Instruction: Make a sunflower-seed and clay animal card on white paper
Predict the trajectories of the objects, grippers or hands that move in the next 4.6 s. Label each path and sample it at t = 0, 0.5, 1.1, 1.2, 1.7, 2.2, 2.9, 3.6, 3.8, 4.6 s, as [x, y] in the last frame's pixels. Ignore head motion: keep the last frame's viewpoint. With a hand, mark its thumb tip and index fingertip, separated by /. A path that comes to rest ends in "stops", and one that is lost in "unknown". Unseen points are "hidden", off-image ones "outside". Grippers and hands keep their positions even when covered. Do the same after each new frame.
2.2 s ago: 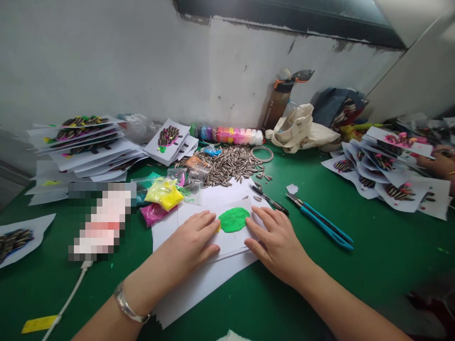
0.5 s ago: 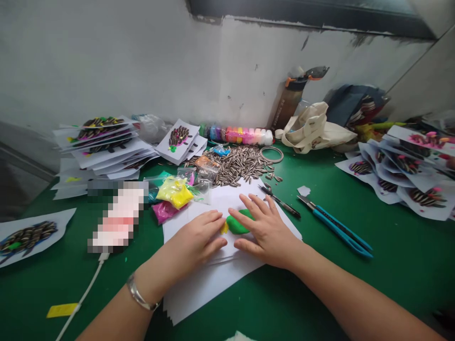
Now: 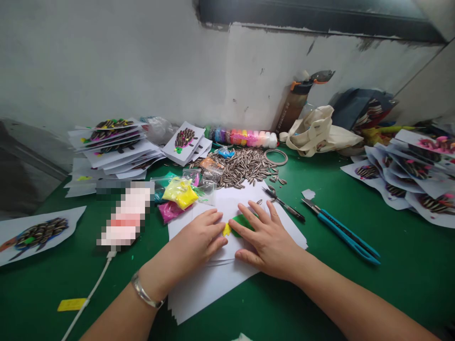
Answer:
small plastic bag of dark clay: [212, 176] [212, 176] [212, 176] [212, 176] [212, 176] [212, 176] [212, 176] [218, 175] [218, 171] [218, 208]
left hand: [227, 238]/[231, 233] [223, 242]/[228, 233] [224, 244]/[230, 234] [224, 245]/[231, 235] [194, 208]/[195, 192] [178, 191]/[175, 176] [183, 165]/[181, 160] [223, 184]/[216, 176] [216, 178]/[219, 164] [229, 214]/[225, 184]
right hand: [237, 254]/[229, 223] [236, 261]/[227, 228] [236, 261]/[225, 229] [236, 261]/[225, 230] [246, 243]/[237, 217] [254, 236]/[248, 208] [254, 236]/[245, 218] [252, 234]/[243, 221] [254, 232]/[244, 220] [239, 205]/[241, 209]

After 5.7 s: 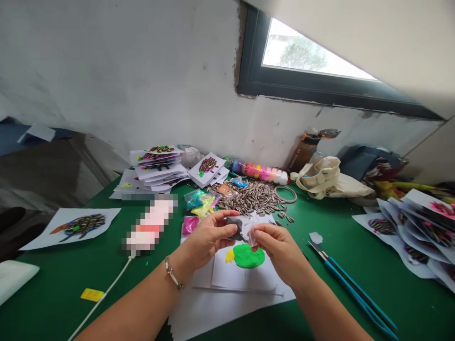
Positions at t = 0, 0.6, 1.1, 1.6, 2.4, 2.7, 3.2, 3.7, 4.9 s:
left hand: [239, 226]/[237, 214] [244, 231]/[239, 209] [245, 236]/[238, 207] [244, 229]/[235, 207] [244, 228]/[234, 207] [244, 229]/[235, 209] [246, 230]/[237, 210] [247, 234]/[239, 211] [247, 235]/[239, 212]
right hand: [251, 232]/[251, 240] [253, 227]/[259, 238] [250, 231]/[249, 233] [257, 230]/[260, 231] [246, 239]/[242, 226] [247, 237]/[242, 231] [248, 239]/[247, 240] [247, 241]/[250, 236] [251, 242]/[254, 243]

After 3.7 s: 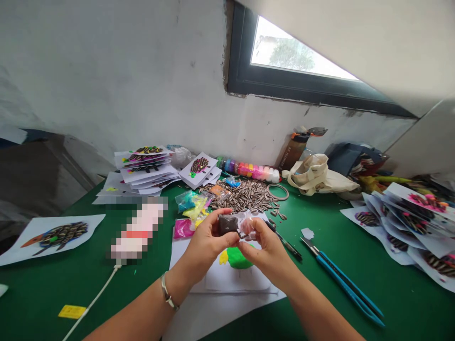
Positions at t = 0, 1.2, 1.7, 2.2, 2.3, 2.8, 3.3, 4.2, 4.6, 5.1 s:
small plastic bag of dark clay: [231, 224] [232, 226] [228, 225] [232, 228] [231, 227] [227, 224] [213, 211] [199, 206] stops
left hand: [241, 235]/[232, 212] [240, 237]/[232, 213] [237, 234]/[229, 212] [240, 237]/[233, 215] [239, 236]/[232, 215] [237, 231]/[228, 212] [223, 218]/[213, 202] [205, 209]/[197, 196] [206, 211]/[198, 196] [206, 212]/[193, 193]
right hand: [241, 242]/[244, 236] [245, 243]/[248, 244] [246, 242]/[240, 230] [243, 243]/[247, 244] [243, 242]/[251, 242] [246, 231]/[246, 235] [255, 223]/[256, 227] [249, 230]/[249, 233] [243, 236]/[249, 243] [242, 238]/[243, 245]

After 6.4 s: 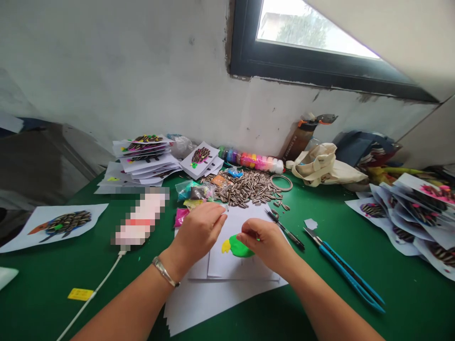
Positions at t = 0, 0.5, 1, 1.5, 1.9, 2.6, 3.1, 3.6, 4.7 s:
tiny dark clay eye: hidden [233, 239] [227, 243] stops
left hand: [225, 216]/[229, 214] [221, 233]/[225, 234] [221, 235]/[226, 239] [221, 236]/[224, 242] [220, 241]/[221, 247] [220, 243]/[221, 249] [220, 243]/[221, 248] [220, 243]/[222, 248] [222, 238]/[224, 241]
right hand: [241, 235]/[245, 241] [235, 240]/[234, 249] [231, 241]/[228, 251] [230, 244]/[225, 246] [230, 244]/[226, 251] [244, 250]/[228, 247] [242, 249]/[227, 245] [244, 247]/[230, 245] [261, 228]/[253, 228]

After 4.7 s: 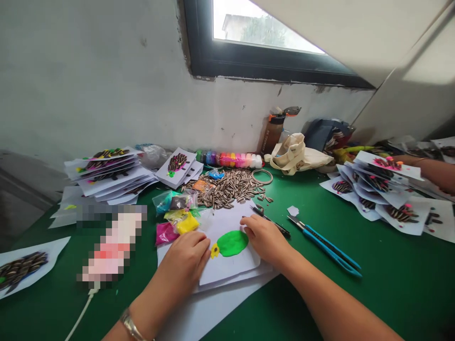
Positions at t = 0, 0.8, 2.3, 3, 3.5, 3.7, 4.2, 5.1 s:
small plastic bag of dark clay: [183, 202] [183, 202] [209, 243] [205, 247] [206, 243] [206, 248] [207, 251] [210, 246]
white paper card with green and yellow clay animal: [229, 249] [218, 257] stops
left hand: [209, 247]/[213, 249] [198, 239]/[204, 240] [209, 241]/[209, 237] [209, 238]/[208, 237] [206, 236]/[210, 233] [211, 242]/[215, 243] [210, 240]/[212, 239] [217, 247]/[216, 242]
right hand: [249, 227]/[241, 228] [209, 208]/[206, 209] [221, 247]/[224, 239] [217, 256]/[210, 252] [218, 254]/[211, 227] [214, 258]/[205, 233] [214, 260]/[208, 253] [215, 256]/[215, 262]

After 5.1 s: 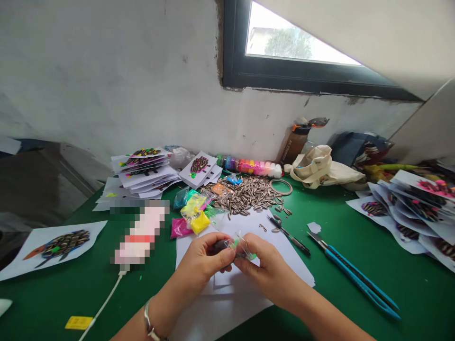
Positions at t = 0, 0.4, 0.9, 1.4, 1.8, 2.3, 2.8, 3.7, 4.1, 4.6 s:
small plastic bag of dark clay: [229, 248] [229, 247] [223, 242] [223, 244] [222, 243] [222, 245] [228, 255] [199, 217] [204, 211] [215, 206]
left hand: [238, 251]/[235, 245] [237, 249]/[232, 242] [234, 247]/[230, 241] [234, 248]/[230, 239] [233, 246]/[229, 239] [234, 249]/[231, 241] [237, 263]/[236, 249] [203, 222]/[199, 208] [208, 222]/[203, 205] [218, 213]/[215, 196]
right hand: [234, 258]/[234, 265] [239, 260]/[236, 266] [241, 261]/[234, 253] [243, 242]/[247, 251] [244, 247]/[247, 248] [246, 252]/[244, 251] [242, 269]/[242, 271] [255, 229]/[251, 229] [262, 223]/[260, 216] [271, 212]/[263, 217]

